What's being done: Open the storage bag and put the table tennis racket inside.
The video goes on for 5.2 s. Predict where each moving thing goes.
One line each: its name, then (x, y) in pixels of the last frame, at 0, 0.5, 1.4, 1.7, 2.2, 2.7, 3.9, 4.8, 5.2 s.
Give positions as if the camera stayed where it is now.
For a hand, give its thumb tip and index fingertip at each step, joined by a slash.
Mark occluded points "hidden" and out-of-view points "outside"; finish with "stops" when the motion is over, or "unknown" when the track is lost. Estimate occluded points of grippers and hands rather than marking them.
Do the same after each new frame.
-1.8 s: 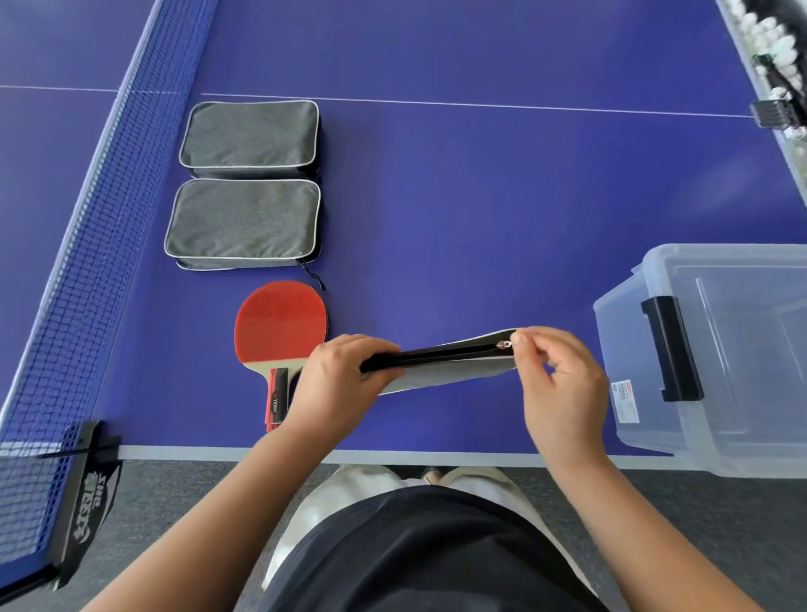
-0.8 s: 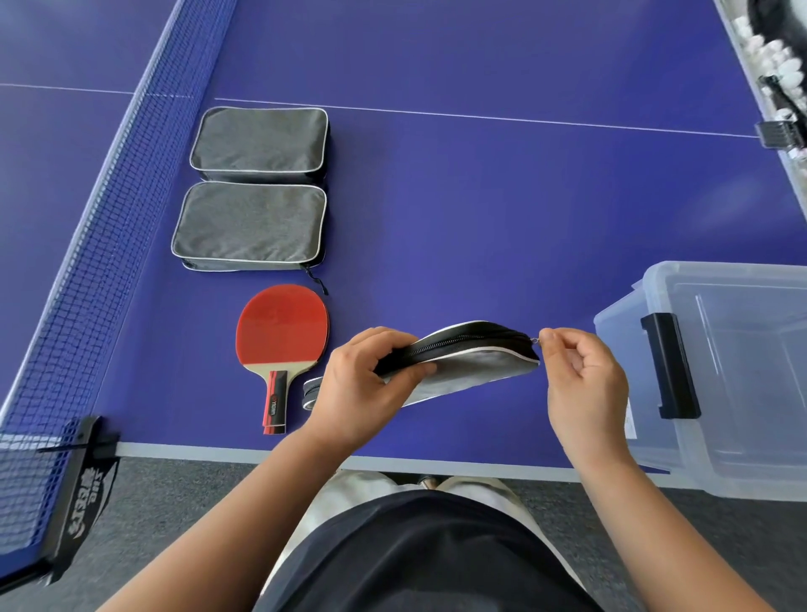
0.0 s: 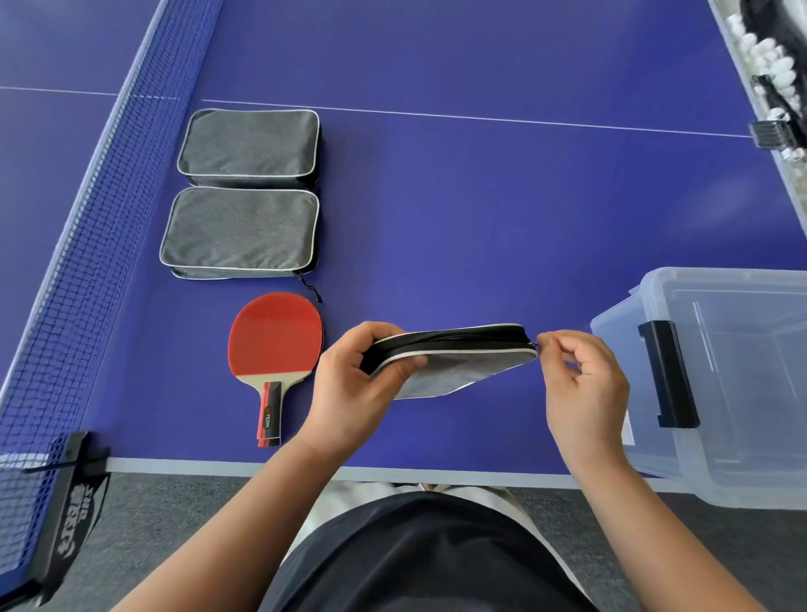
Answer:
gray zippered racket bag: (448, 360) (440, 334) (427, 344) (440, 369) (437, 377) (436, 378) (439, 370) stops
red table tennis racket: (274, 352) (274, 352) (274, 352) (274, 352) (274, 352) (274, 352) (264, 348) (403, 324) (477, 336)
left hand: (418, 357)/(409, 348) (433, 357)/(428, 308) (369, 380)/(341, 326) (353, 368)/(326, 317) (365, 380)/(333, 329) (404, 413)/(375, 364) (277, 410)/(255, 399) (408, 397)/(399, 390) (479, 406)/(469, 398)
right hand: (549, 340)/(539, 341) (460, 350)/(462, 301) (501, 381)/(511, 356) (536, 371)/(552, 337) (526, 372)/(549, 338) (463, 434)/(478, 395) (291, 368)/(311, 374) (476, 383)/(488, 367) (500, 406)/(508, 376)

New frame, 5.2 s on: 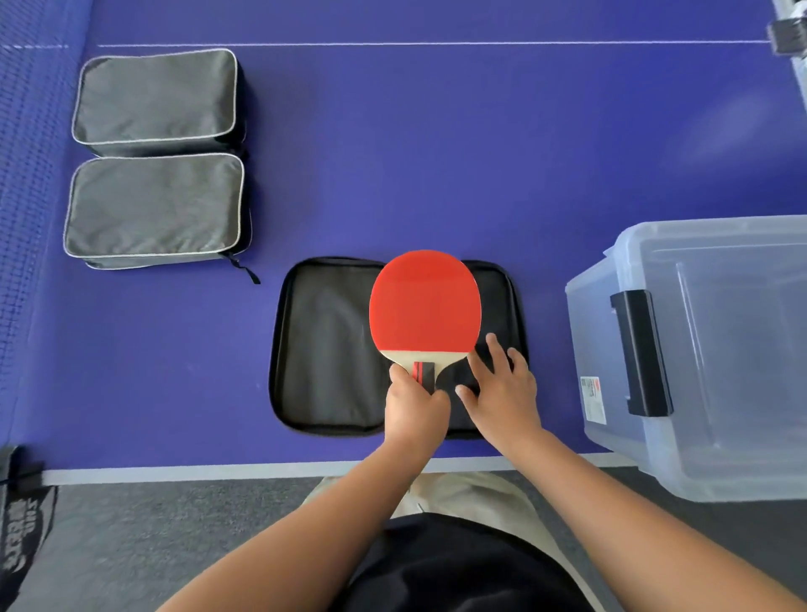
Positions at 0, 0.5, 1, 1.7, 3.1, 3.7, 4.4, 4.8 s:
gray zippered racket bag: (378, 353) (395, 346) (398, 346) (392, 342) (348, 351) (362, 346) (415, 349) (417, 348)
red table tennis racket: (425, 318) (454, 314) (456, 329) (450, 319) (407, 331) (392, 327) hidden hidden
left hand: (431, 395)/(420, 387) (461, 384)/(447, 376) (471, 397)/(453, 390) (473, 386)/(436, 383) (246, 376)/(215, 343) (364, 389)/(326, 332) (431, 375)/(420, 339) (433, 376)/(420, 339)
right hand: (461, 388)/(472, 353) (501, 354)/(504, 312) (496, 360)/(502, 326) (489, 355)/(504, 318) (387, 380)/(398, 333) (368, 356)/(376, 325) (466, 346)/(479, 325) (428, 322)/(477, 292)

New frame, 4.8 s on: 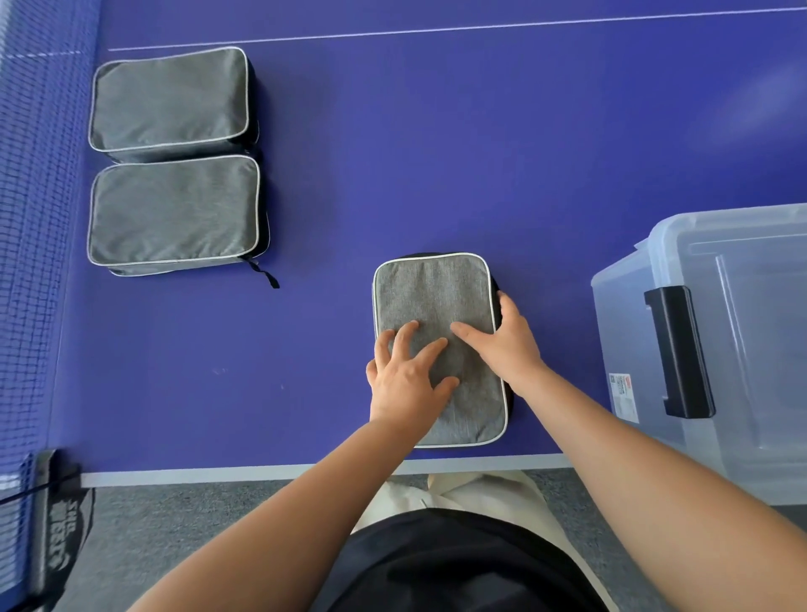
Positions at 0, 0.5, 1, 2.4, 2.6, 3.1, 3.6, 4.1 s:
gray zippered racket bag: (441, 350) (431, 352) (402, 358) (386, 417) (371, 428) (389, 425) (384, 425) (389, 409)
left hand: (457, 378)/(443, 340) (438, 378)/(430, 344) (285, 323)/(275, 294) (261, 405)/(245, 369) (265, 421)/(256, 385) (330, 430)/(325, 428) (313, 406)/(304, 401) (343, 419)/(341, 381)
right hand: (451, 322)/(499, 289) (432, 305)/(460, 280) (421, 380)/(451, 308) (429, 442)/(445, 376) (419, 437)/(426, 392) (375, 429)/(361, 395) (333, 433)/(336, 378) (332, 414)/(333, 365)

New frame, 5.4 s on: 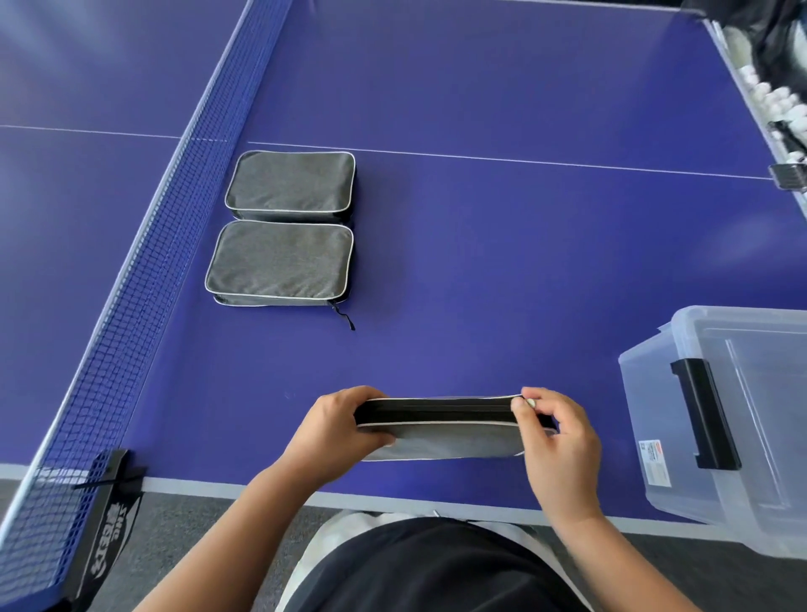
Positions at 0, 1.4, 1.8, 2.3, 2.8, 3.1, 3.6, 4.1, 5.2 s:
gray zippered racket bag: (448, 425) (494, 394) (466, 393) (452, 396) (460, 389) (440, 385) (393, 381) (302, 384) (311, 397)
left hand: (391, 438)/(390, 411) (485, 398)/(475, 383) (483, 412)/(463, 340) (481, 398)/(458, 363) (492, 381)/(470, 347) (438, 412)/(401, 332) (384, 386)/(352, 328) (245, 378)/(214, 360) (319, 381)/(287, 346)
right hand: (518, 403)/(520, 411) (560, 368)/(564, 378) (534, 375)/(532, 386) (515, 380)/(519, 394) (485, 398)/(480, 349) (486, 399)/(481, 358) (390, 376)/(380, 325) (331, 355)/(339, 338) (357, 390)/(394, 359)

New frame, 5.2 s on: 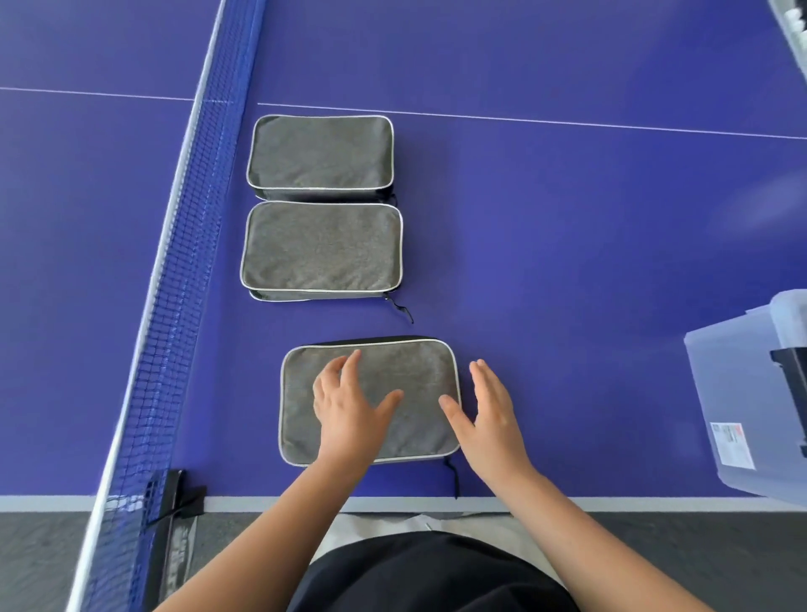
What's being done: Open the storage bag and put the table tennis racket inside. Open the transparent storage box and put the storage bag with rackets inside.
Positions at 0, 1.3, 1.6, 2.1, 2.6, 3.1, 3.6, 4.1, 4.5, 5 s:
left hand: (398, 388)/(355, 350) outside outside (791, 404)/(772, 383) outside outside outside outside outside outside
right hand: (444, 397)/(474, 359) outside outside outside outside outside outside outside outside outside

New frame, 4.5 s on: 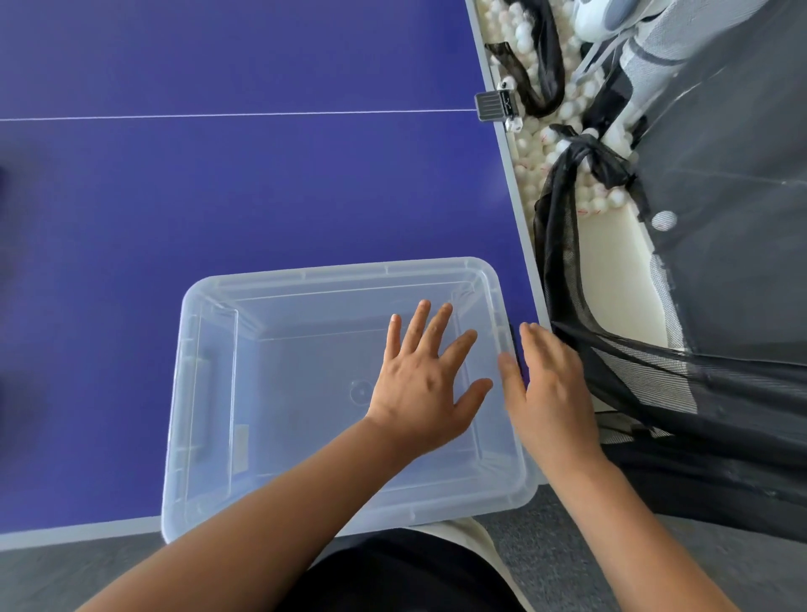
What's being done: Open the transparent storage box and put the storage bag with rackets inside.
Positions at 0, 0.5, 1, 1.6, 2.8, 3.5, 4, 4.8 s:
transparent storage box lid: (349, 396) (349, 396) (347, 398) (342, 406) (6, 354) (52, 265) (82, 259) (31, 259)
left hand: (484, 378)/(468, 335) (318, 397)/(268, 355) (279, 403)/(191, 362) (266, 412)/(142, 378) outside (1, 267)/outside (39, 263)/outside outside
right hand: (504, 358)/(524, 327) (452, 394)/(486, 346) (450, 393)/(491, 347) (450, 391)/(518, 332) (106, 333)/(219, 294) (139, 263)/(212, 249) (167, 260)/(232, 246) outside

